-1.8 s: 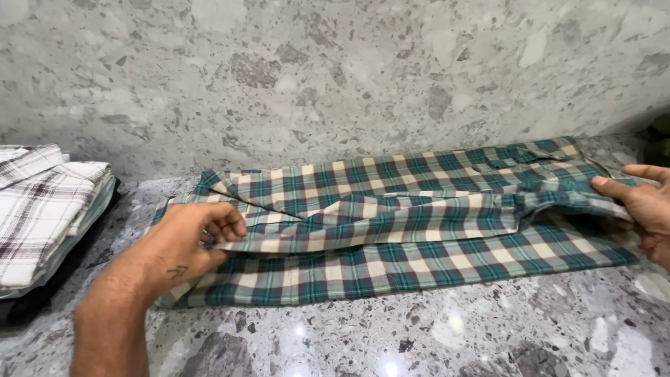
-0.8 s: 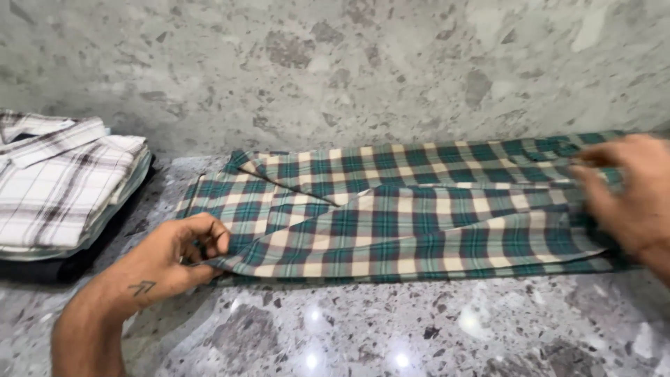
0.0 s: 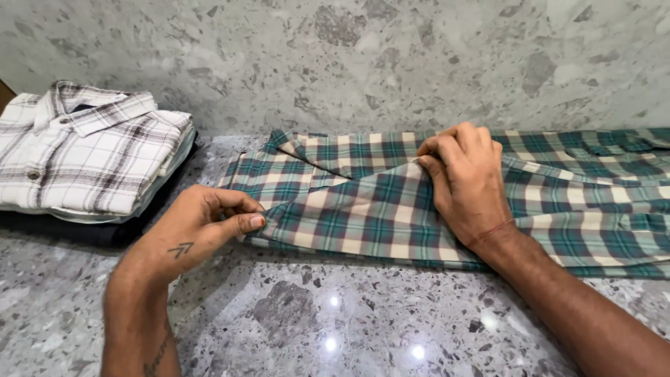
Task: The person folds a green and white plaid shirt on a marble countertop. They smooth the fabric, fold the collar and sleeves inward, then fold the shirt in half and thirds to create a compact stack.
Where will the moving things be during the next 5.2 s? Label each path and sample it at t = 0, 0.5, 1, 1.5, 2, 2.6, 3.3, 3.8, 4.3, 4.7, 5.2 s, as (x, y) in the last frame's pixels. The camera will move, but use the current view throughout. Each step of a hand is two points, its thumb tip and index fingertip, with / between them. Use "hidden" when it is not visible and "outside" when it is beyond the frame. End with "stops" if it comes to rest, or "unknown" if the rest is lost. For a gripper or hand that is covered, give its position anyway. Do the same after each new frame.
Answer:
green and white plaid shirt: (434, 201) (455, 204) (466, 208) (476, 204) (487, 205) (482, 213) (474, 209) (471, 207) (476, 210) stops
left hand: (262, 222)/(259, 226) (264, 221)/(256, 224) (323, 216)/(299, 218) (319, 208)/(301, 216) (320, 214)/(309, 212) (398, 181)/(380, 179) (393, 186)/(374, 180) (391, 185)/(380, 178) (480, 251)/(465, 193) stops
right hand: (421, 160)/(424, 154) (407, 198)/(419, 192) (410, 224)/(421, 190) (408, 236)/(416, 181) (401, 255)/(419, 177) (409, 241)/(423, 180) (478, 233)/(492, 177) (568, 222)/(597, 177) (495, 231)/(505, 188) (510, 217)/(517, 174) (628, 204)/(657, 165)

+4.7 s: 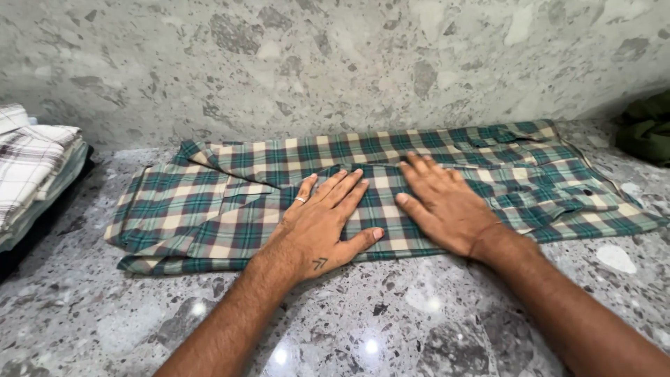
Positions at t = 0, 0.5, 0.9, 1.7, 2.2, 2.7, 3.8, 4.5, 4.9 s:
green and white plaid shirt: (375, 197) (380, 197) (376, 199) (371, 196) (376, 194) (371, 207) (366, 229) (366, 226) (368, 223)
left hand: (379, 235)/(360, 182) (378, 234)/(360, 184) (378, 235)/(361, 185) (325, 201)/(308, 153) (370, 214)/(351, 164) (370, 228)/(351, 179) (254, 239)/(240, 185) (190, 180)/(177, 159) (232, 234)/(222, 181)
right hand: (401, 202)/(406, 164) (487, 180)/(506, 148) (520, 178)/(541, 150) (471, 169)/(483, 162) (431, 190)/(431, 152) (483, 209)/(492, 161) (540, 246)/(513, 215) (539, 244)/(513, 216) (545, 244)/(523, 219)

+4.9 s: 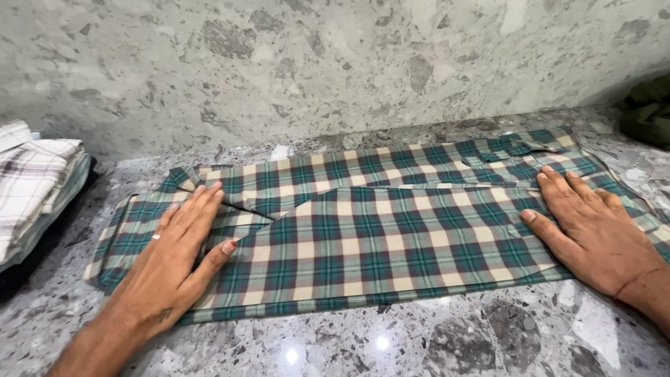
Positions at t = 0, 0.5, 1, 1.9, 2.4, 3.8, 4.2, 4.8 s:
left hand: (231, 245)/(219, 193) (251, 293)/(251, 254) (239, 314)/(237, 299) (201, 330)/(228, 317) (225, 319)/(245, 303) (437, 249)/(407, 192) (438, 243)/(408, 187) (444, 239)/(416, 186)
right hand: (549, 236)/(525, 211) (528, 227)/(541, 177) (527, 277)/(531, 238) (636, 241)/(619, 234) (623, 224)/(614, 215) (513, 176)/(552, 158) (489, 163)/(494, 136) (527, 146)/(537, 132)

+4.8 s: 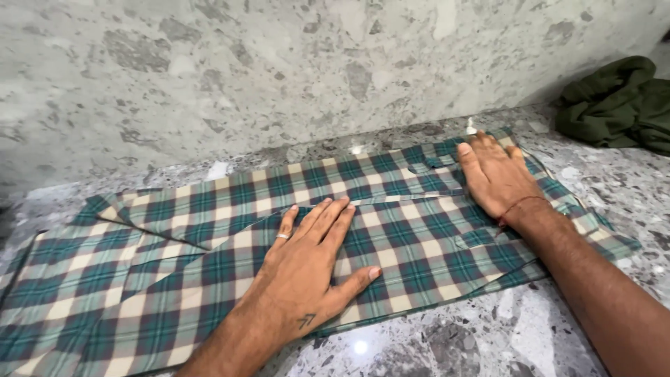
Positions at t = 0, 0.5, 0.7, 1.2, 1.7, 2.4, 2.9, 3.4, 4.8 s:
green and white plaid shirt: (304, 249) (301, 250) (303, 252) (306, 255) (306, 253) (296, 255) (298, 252) (301, 251) (242, 273)
left hand: (371, 266)/(344, 207) (426, 208)/(386, 161) (421, 209)/(383, 165) (416, 212)/(377, 169) (384, 199)/(344, 162) (275, 193)/(228, 167) (294, 180)/(281, 160) (423, 230)/(390, 174) (425, 235)/(411, 200)
right hand: (460, 154)/(471, 137) (448, 173)/(451, 146) (451, 168)/(455, 144) (448, 168)/(453, 145) (453, 157)/(464, 125) (482, 155)/(488, 137) (502, 167)/(553, 175) (488, 176)/(529, 159) (374, 182)/(399, 143)

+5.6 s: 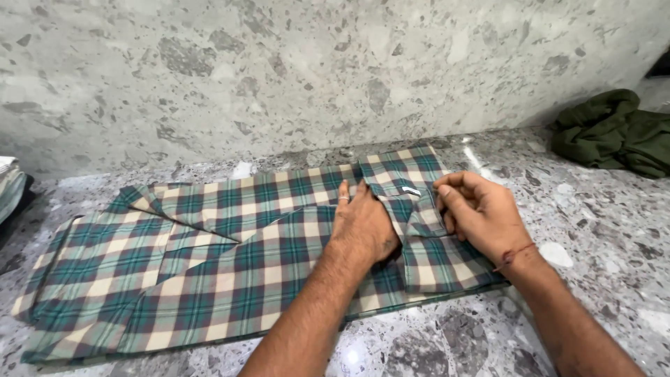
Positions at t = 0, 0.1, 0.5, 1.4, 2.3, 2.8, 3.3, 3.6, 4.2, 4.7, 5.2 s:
left hand: (387, 234)/(379, 207) (385, 223)/(373, 180) (369, 209)/(355, 167) (403, 206)/(376, 177) (393, 181)/(370, 141) (415, 186)/(369, 161) (402, 181)/(379, 135) (389, 187)/(365, 152) (369, 183)/(365, 158) (379, 185)/(361, 162) (427, 230)/(406, 184)
right hand: (441, 193)/(437, 189) (438, 192)/(428, 184) (420, 207)/(420, 184) (425, 201)/(426, 178) (408, 160)/(417, 143) (415, 160)/(423, 147) (410, 159)/(414, 148) (394, 177)/(404, 154) (384, 193)/(386, 166) (404, 174)/(401, 161) (412, 197)/(412, 169)

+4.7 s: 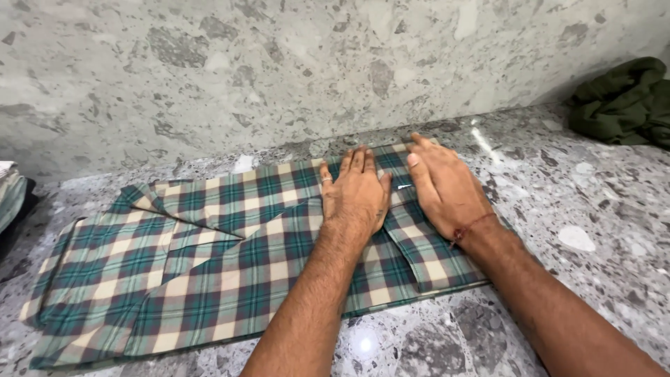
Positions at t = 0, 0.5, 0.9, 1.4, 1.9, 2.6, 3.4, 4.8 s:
green and white plaid shirt: (267, 253) (278, 252) (267, 255) (273, 252) (277, 251) (279, 254) (317, 236) (247, 254)
left hand: (388, 174)/(368, 149) (440, 222)/(416, 172) (441, 217)/(416, 172) (434, 216)/(429, 176) (441, 216)/(407, 171) (401, 220)/(364, 180) (349, 169)/(361, 187) (314, 183)/(286, 151)
right hand: (415, 161)/(411, 147) (424, 186)/(423, 156) (462, 213)/(480, 177) (446, 184)/(446, 165) (433, 162)/(441, 147) (448, 186)/(475, 184) (460, 130)/(483, 91) (343, 213)/(360, 176)

